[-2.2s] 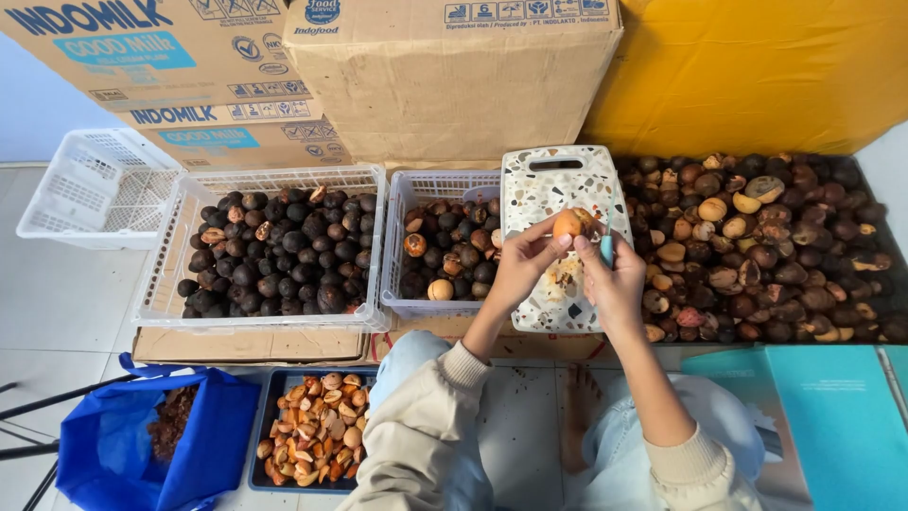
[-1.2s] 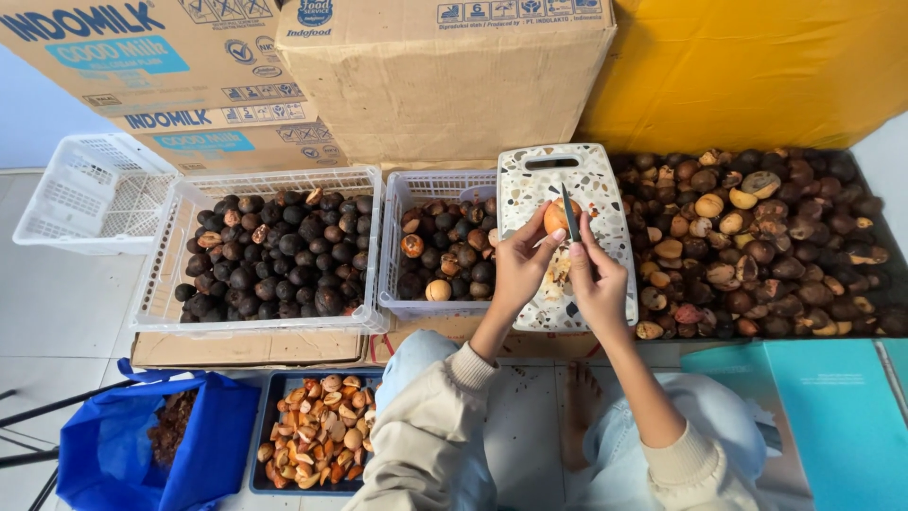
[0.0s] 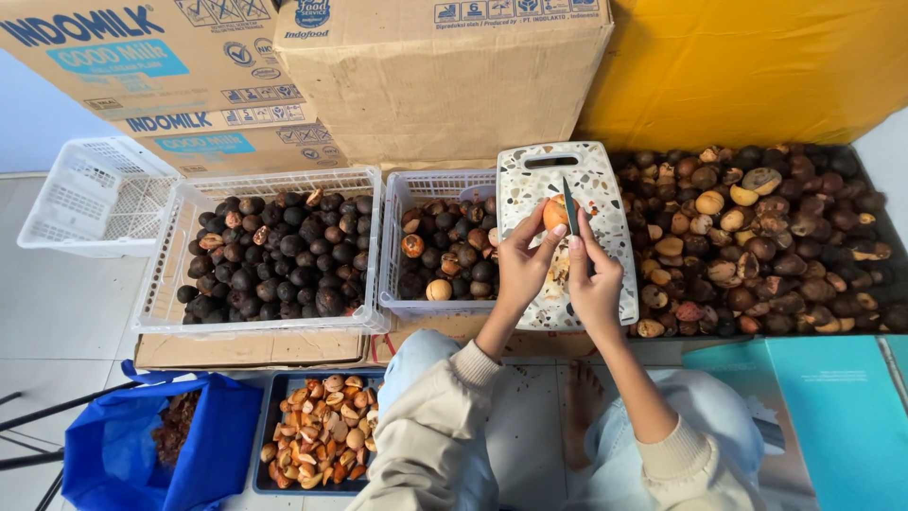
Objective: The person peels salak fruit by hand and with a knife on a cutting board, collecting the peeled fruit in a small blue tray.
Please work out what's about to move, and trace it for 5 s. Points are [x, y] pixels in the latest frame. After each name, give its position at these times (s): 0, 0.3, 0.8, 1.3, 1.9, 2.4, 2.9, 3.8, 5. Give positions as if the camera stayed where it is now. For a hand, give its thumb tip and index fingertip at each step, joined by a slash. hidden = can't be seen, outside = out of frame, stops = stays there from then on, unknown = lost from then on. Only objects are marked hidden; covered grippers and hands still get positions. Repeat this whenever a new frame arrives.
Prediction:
teal paring knife: [570, 210] [593, 249] [488, 401] [519, 397] [567, 252] [561, 248] [563, 249] [563, 242] [576, 246]
orange peeled fruit: [559, 214] [570, 198] [511, 176] [531, 198] [550, 249] [547, 246] [549, 243] [553, 239] [564, 241]
left hand: [559, 227]/[543, 198] [578, 211]/[561, 182] [518, 180]/[501, 167] [540, 208]/[514, 174] [552, 260]/[544, 237] [552, 252]/[541, 239] [553, 251]/[540, 241] [554, 243]/[544, 237] [569, 249]/[558, 231]
right hand: [579, 243]/[582, 213] [602, 227]/[590, 214] [459, 415]/[490, 423] [495, 436]/[504, 439] [570, 266]/[575, 268] [564, 263]/[566, 271] [564, 260]/[566, 277] [560, 254]/[574, 274] [575, 255]/[589, 277]

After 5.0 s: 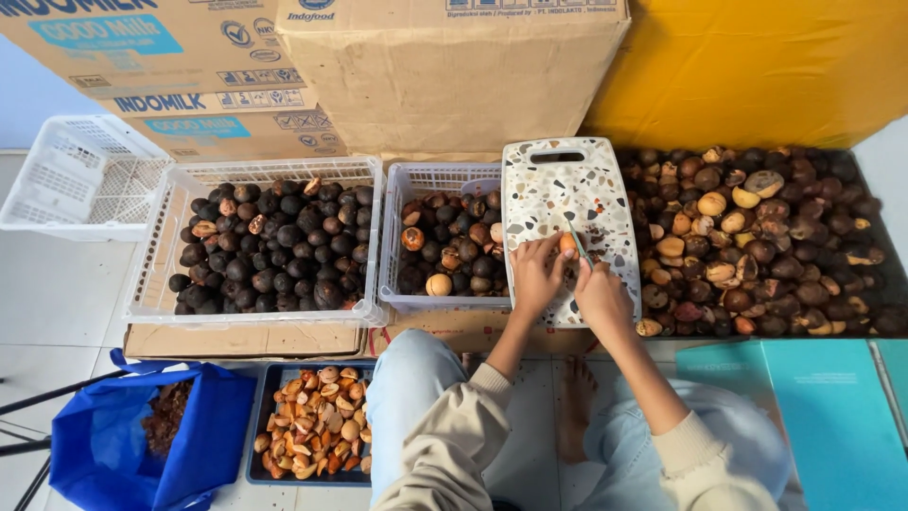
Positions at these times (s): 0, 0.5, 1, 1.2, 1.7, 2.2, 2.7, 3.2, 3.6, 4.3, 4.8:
teal paring knife: [582, 250] [580, 252] [579, 253] [578, 253] [595, 241] [589, 230] [581, 245] [583, 254] [586, 251] [577, 251] [585, 248]
orange peeled fruit: [569, 244] [566, 246] [564, 246] [563, 245] [578, 230] [573, 220] [567, 236] [568, 244] [572, 241] [569, 237] [571, 249]
left hand: [573, 253]/[562, 233] [570, 257]/[559, 237] [567, 257]/[557, 238] [569, 256]/[556, 238] [569, 253]/[562, 236] [574, 228]/[564, 209] [571, 243]/[562, 226] [572, 250]/[562, 242] [572, 248]/[563, 239] [555, 241]/[555, 236] [573, 252]/[564, 240]
right hand: [581, 260]/[593, 281] [577, 260]/[590, 282] [573, 256]/[587, 277] [570, 256]/[583, 277] [596, 256]/[608, 267] [588, 243]/[589, 263] [583, 259]/[589, 276] [583, 265]/[599, 281] [581, 264]/[598, 277] [574, 261]/[593, 269] [586, 260]/[595, 286]

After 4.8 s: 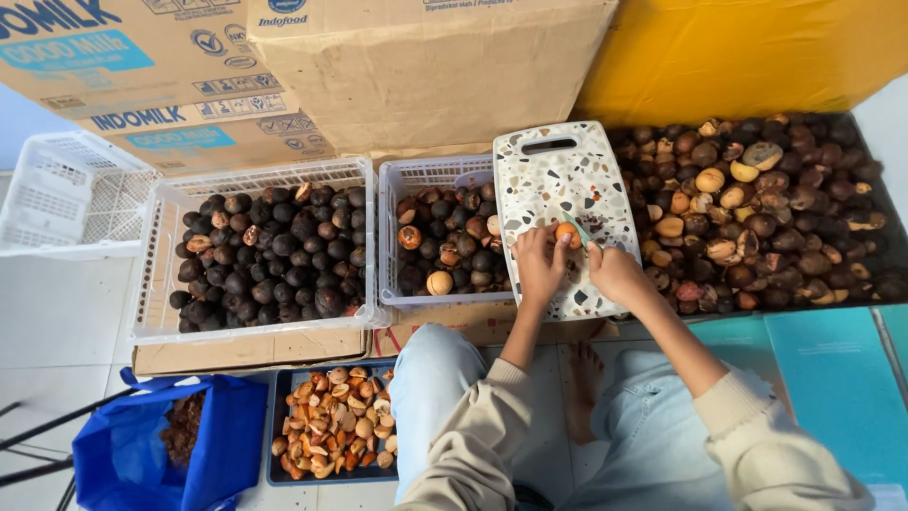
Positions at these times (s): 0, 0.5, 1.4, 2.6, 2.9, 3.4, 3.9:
teal paring knife: [582, 233] [582, 246] [573, 248] [577, 253] [579, 259] [574, 253] [577, 249]
left hand: [570, 238]/[560, 226] [566, 242]/[558, 237] [559, 247]/[551, 231] [545, 250]/[558, 250] [568, 249]/[553, 247] [566, 249]/[550, 241] [573, 244]/[552, 240]
right hand: [583, 246]/[595, 270] [580, 255]/[589, 279] [565, 252]/[582, 272] [576, 266]/[579, 271] [580, 270]/[586, 270] [571, 261]/[589, 267] [576, 262]/[594, 257]

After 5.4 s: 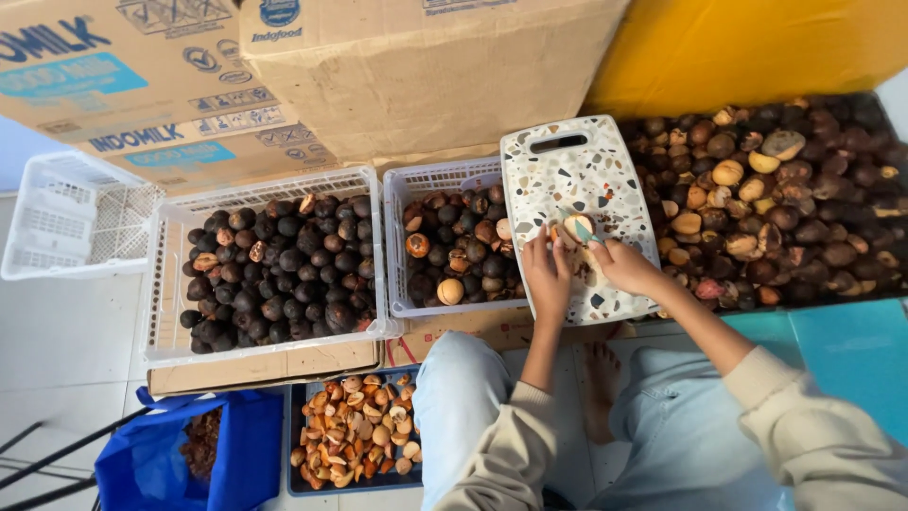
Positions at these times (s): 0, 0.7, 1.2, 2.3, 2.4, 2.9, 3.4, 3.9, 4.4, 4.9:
teal paring knife: [587, 236] [597, 257] [508, 315] [338, 465] [339, 464] [348, 414] [488, 371] [837, 325] [796, 216] [739, 155]
orange peeled fruit: [573, 230] [576, 252] [435, 320] [314, 454] [312, 458] [328, 448] hidden hidden hidden hidden
left hand: [556, 240]/[544, 227] [549, 259]/[540, 247] [435, 330]/[419, 311] [290, 469]/[332, 425] [295, 471]/[336, 436] [333, 445]/[337, 446] [301, 471]/[301, 468] [429, 362]/[425, 343] [517, 317]/[508, 291] [528, 289]/[529, 274]
right hand: [592, 245]/[600, 261] [602, 267]/[602, 291] [509, 313]/[508, 342] [331, 455]/[348, 481] [331, 453]/[350, 479] [356, 435]/[365, 428] [496, 388]/[489, 410] [818, 324]/[790, 327] [761, 226]/[758, 216] [712, 170]/[729, 188]

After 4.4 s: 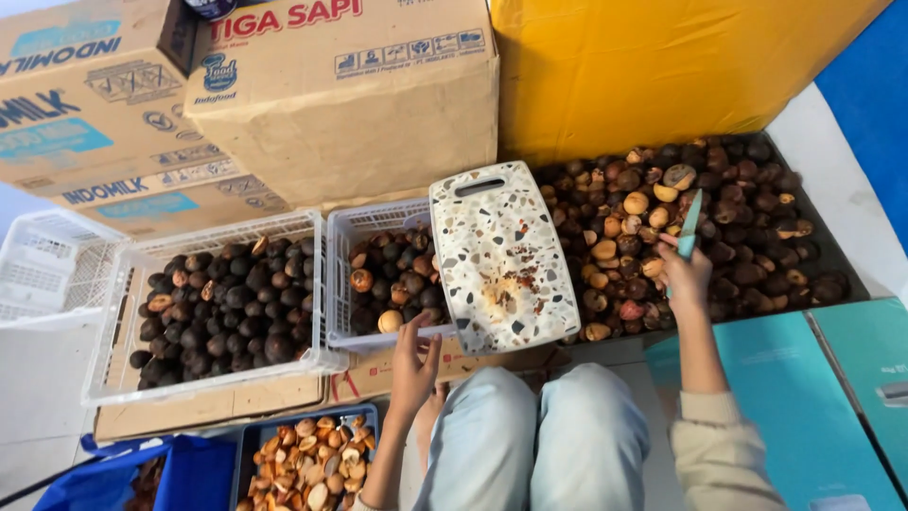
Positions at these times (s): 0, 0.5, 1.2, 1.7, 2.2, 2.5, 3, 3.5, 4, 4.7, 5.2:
teal paring knife: [688, 233] [644, 186] [540, 228] [513, 262] [506, 284] [507, 289] [511, 288] [515, 295] [517, 303] [509, 303] [600, 371]
pale yellow peeled fruit: [636, 203] [635, 197] [517, 251] [474, 270] [497, 284] [497, 281] [497, 282] [498, 284] [502, 290] [492, 288] [491, 286]
left hand: [436, 334]/[431, 312] [444, 306]/[448, 294] [510, 269]/[504, 228] [474, 270]/[467, 258] [506, 287]/[499, 277] [504, 284]/[495, 280] [500, 286]/[497, 272] [503, 290]/[500, 277] [500, 296]/[498, 285] [497, 296]/[494, 279] [499, 290]/[485, 272]
right hand: [661, 244]/[659, 236] [624, 200]/[640, 215] [546, 228]/[515, 264] [508, 267]/[506, 284] [512, 299]/[511, 311] [508, 306]/[519, 309] [515, 302]/[524, 306] [514, 310]/[529, 320] [514, 315]/[530, 323] [502, 309]/[516, 321] [584, 378]/[591, 382]

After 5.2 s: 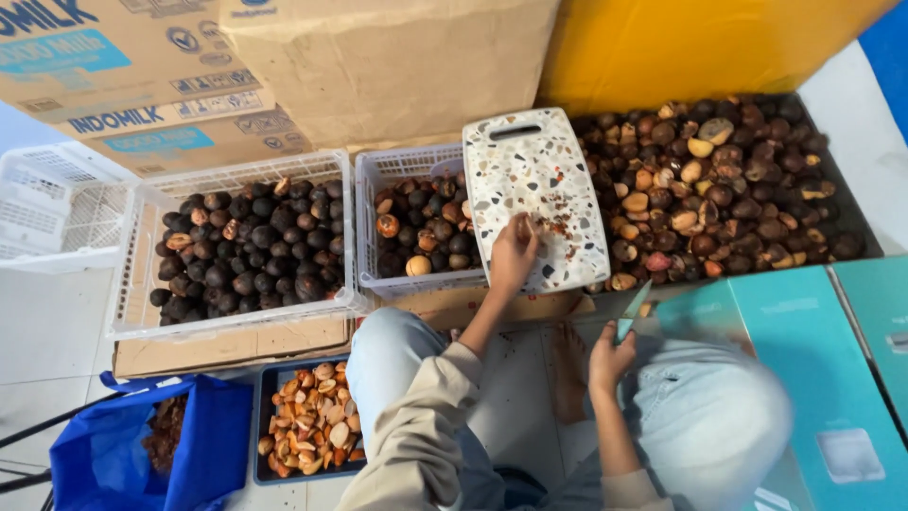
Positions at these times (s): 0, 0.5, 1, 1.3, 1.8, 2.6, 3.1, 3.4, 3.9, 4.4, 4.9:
teal paring knife: [629, 317] [845, 406] [668, 342] [636, 324] [638, 315] [646, 287] [456, 366] [503, 367] [722, 326] [720, 204] [700, 126]
pale yellow peeled fruit: [533, 227] [545, 223] [542, 219] [551, 216] [553, 209] [534, 241] [425, 344] [368, 397] hidden hidden hidden
pale yellow fruit half: [645, 308] [645, 308] [645, 308] hidden hidden [633, 260] [424, 349] [369, 395] hidden hidden hidden
left hand: [541, 231]/[527, 214] [550, 227]/[541, 212] [545, 222]/[535, 209] [553, 216]/[545, 205] [555, 211]/[553, 201] [536, 247]/[536, 244] [415, 325]/[430, 312] [353, 392]/[362, 386] [347, 414]/[352, 405] [359, 379]/[366, 385] [379, 344]/[382, 345]
right hand: [613, 322]/[617, 328] [801, 402]/[792, 413] [660, 332]/[655, 342] [639, 331]/[640, 317] [644, 324]/[632, 313] [621, 276]/[628, 263] [442, 373]/[442, 316] [476, 357]/[476, 321] [700, 312]/[700, 301] [702, 214]/[703, 228] [684, 133]/[702, 152]

